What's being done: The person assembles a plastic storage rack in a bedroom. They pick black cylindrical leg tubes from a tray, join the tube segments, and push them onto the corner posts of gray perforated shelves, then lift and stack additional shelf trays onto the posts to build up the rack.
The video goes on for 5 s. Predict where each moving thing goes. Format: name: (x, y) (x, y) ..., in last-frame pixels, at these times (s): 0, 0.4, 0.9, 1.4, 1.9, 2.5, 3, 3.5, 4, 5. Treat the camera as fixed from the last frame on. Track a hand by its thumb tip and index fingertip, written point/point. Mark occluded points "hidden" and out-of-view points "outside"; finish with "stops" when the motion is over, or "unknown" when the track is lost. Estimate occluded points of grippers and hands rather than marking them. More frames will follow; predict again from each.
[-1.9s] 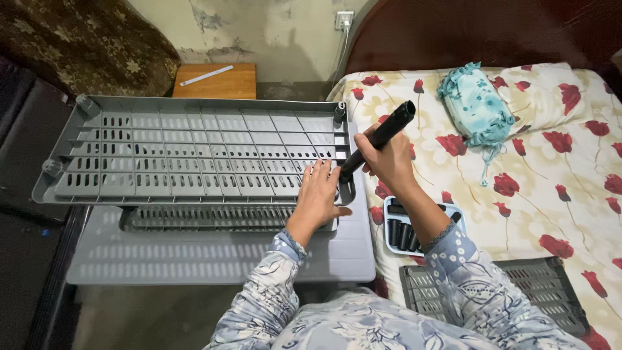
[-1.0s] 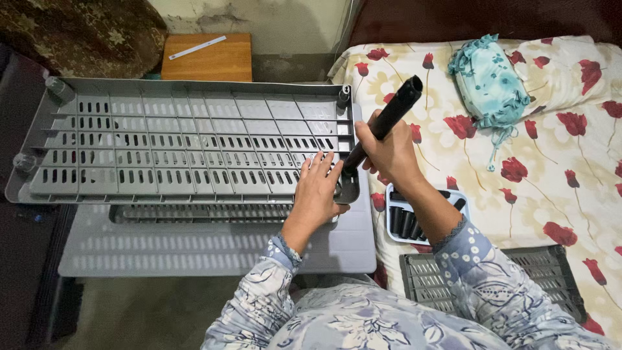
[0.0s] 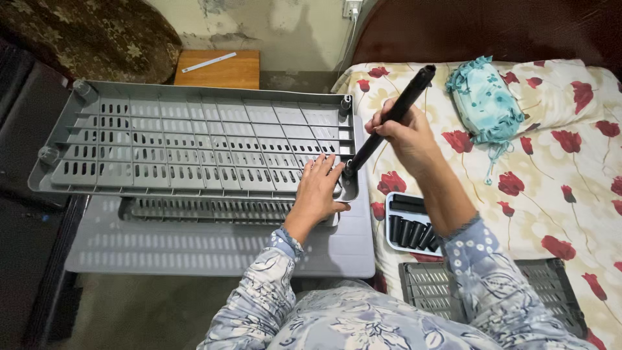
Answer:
long black leg tube: (391, 119) (385, 127) (382, 119) (369, 121) (370, 130) (384, 148) stops
long black leg tube: (446, 213) (446, 213) (446, 213) (446, 213) (446, 213) (446, 213) (446, 213) (446, 213) (511, 211) (564, 194)
left hand: (347, 210)/(342, 163) (346, 209)/(341, 162) (346, 206)/(341, 160) (346, 204)/(338, 156) (347, 209)/(341, 160) (394, 238)/(391, 201) (440, 260)/(442, 235) (465, 268)/(458, 255) (454, 269)/(444, 262) (449, 241)/(446, 237)
right hand: (379, 128)/(383, 112) (370, 106)/(377, 126) (373, 96)/(376, 123) (355, 106)/(358, 130) (354, 112)/(356, 133) (414, 178)/(389, 172) (430, 225)/(420, 227) (453, 252)/(450, 250) (433, 254)/(436, 243) (468, 229)/(464, 229)

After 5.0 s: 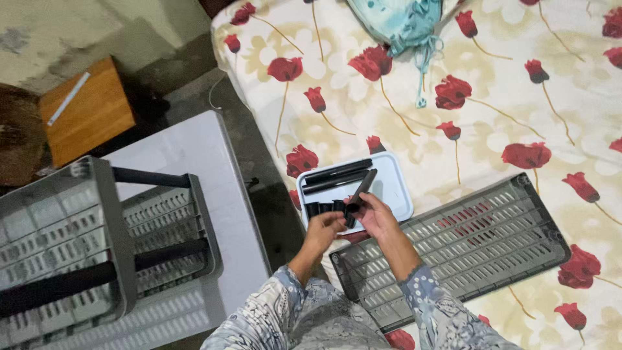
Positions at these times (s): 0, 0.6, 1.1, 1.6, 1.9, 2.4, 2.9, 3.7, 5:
long black leg tube: (362, 191) (317, 172) (84, 194) outside (21, 154) (35, 147) (38, 144) (20, 151) (19, 141)
left hand: (342, 222)/(344, 215) (302, 229)/(294, 210) outside outside (112, 225)/(95, 210) (146, 228)/(117, 200) (141, 224)/(116, 197) (136, 229)/(117, 200) (45, 271)/(34, 252)
right hand: (364, 195)/(361, 195) (305, 207)/(300, 192) (88, 223)/(90, 207) outside outside/(3, 183) (10, 182)/(30, 176) (18, 174)/(34, 173) (4, 176)/(21, 179) (105, 200)/(113, 189)

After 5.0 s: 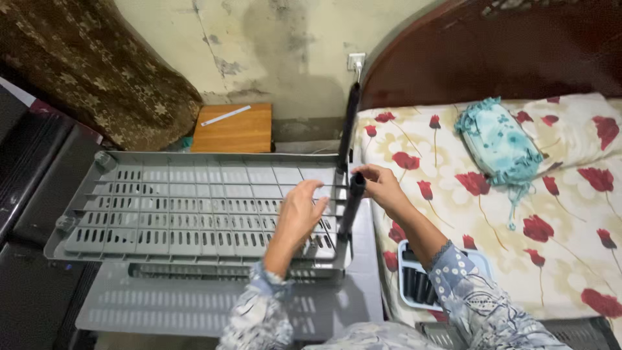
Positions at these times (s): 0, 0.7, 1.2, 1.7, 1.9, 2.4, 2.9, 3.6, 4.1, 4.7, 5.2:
long black leg tube: (412, 258) (412, 258) (412, 258) (412, 258) (423, 266) (424, 264) (476, 249) (416, 273) (220, 266) (111, 167) (63, 143)
left hand: (327, 198)/(320, 184) (444, 275)/(443, 256) (473, 302)/(468, 284) (462, 295)/(452, 279) (460, 292)/(450, 279) (454, 292)/(445, 279) (472, 269)/(463, 248) (404, 289)/(405, 260) (188, 297)/(171, 267) (85, 195)/(67, 174) (52, 173)/(38, 162)
right hand: (357, 177)/(353, 174) (419, 243)/(413, 243) (456, 282)/(451, 283) (454, 280)/(459, 273) (447, 276)/(456, 268) (446, 265)/(449, 267) (488, 241)/(489, 239) (412, 301)/(413, 270) (176, 317)/(174, 279) (53, 180)/(61, 161) outside/(7, 138)

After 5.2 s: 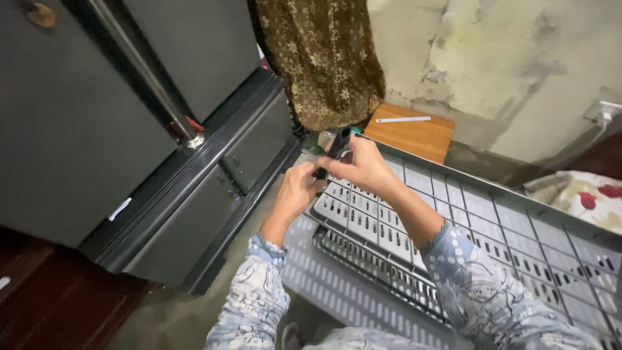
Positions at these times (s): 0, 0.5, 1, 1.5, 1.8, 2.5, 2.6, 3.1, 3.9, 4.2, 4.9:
long black leg tube: (333, 154) (326, 145) (325, 148) (324, 147) (323, 147) (323, 152) (323, 152) (317, 159) (336, 155) (339, 157) (323, 179)
left hand: (325, 182)/(319, 168) (329, 175)/(328, 155) (333, 181)/(338, 172) (331, 182)/(337, 171) (333, 182)/(335, 176) (336, 187)/(339, 179) (337, 187)/(339, 179) (329, 213)/(327, 199) (365, 231)/(370, 221) (365, 234)/(366, 230) (384, 244)/(383, 225)
right hand: (321, 162)/(329, 151) (315, 150)/(322, 152) (314, 108)/(319, 129) (321, 113)/(323, 134) (321, 112)/(325, 134) (321, 114)/(325, 136) (322, 115)/(324, 136) (318, 126)/(334, 141) (335, 163)/(343, 169) (335, 163)/(344, 172) (388, 222)/(392, 219)

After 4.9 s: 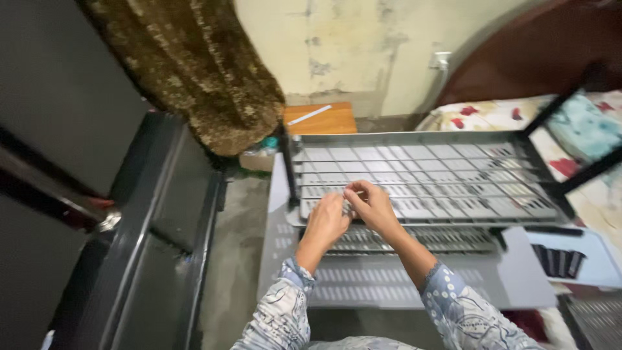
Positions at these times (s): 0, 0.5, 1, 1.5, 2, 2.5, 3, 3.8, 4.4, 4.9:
long black leg tube: (554, 231) (554, 231) (554, 231) (554, 231) (554, 231) (554, 231) (540, 242) (544, 248) outside outside
left hand: (353, 213)/(343, 199) (462, 264)/(461, 239) (593, 329)/(601, 298) outside outside (607, 261)/(599, 244) (583, 256)/(574, 243) (585, 241)/(579, 230) outside/(615, 209) outside
right hand: (347, 194)/(348, 191) (457, 247)/(447, 240) (585, 309)/(575, 295) outside (599, 264)/(593, 262) (561, 251)/(553, 250) (538, 250)/(536, 240) (542, 245)/(546, 244) outside/(618, 197) outside

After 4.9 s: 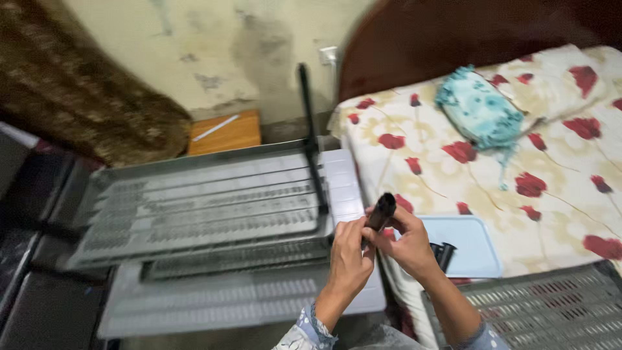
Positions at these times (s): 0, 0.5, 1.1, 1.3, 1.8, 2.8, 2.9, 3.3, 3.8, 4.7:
long black leg tube: (377, 220) (243, 236) (132, 181) (108, 172) (79, 150) (50, 138) (46, 138) (40, 142) (44, 141) (84, 143)
left hand: (369, 244)/(365, 216) (237, 258)/(230, 232) (120, 213)/(109, 190) (104, 206)/(87, 187) (109, 190)/(90, 177) (124, 183)/(116, 173) (123, 183)/(113, 172) (133, 187)/(128, 184) (154, 194)/(147, 183) (165, 193)/(157, 189)
right hand: (366, 232)/(369, 212) (230, 256)/(234, 244) (121, 200)/(131, 189) (99, 190)/(108, 178) (67, 156)/(74, 156) (40, 142)/(50, 142) (36, 141)/(45, 142) (30, 146)/(40, 146) (33, 146)/(42, 148) (91, 163)/(105, 145)

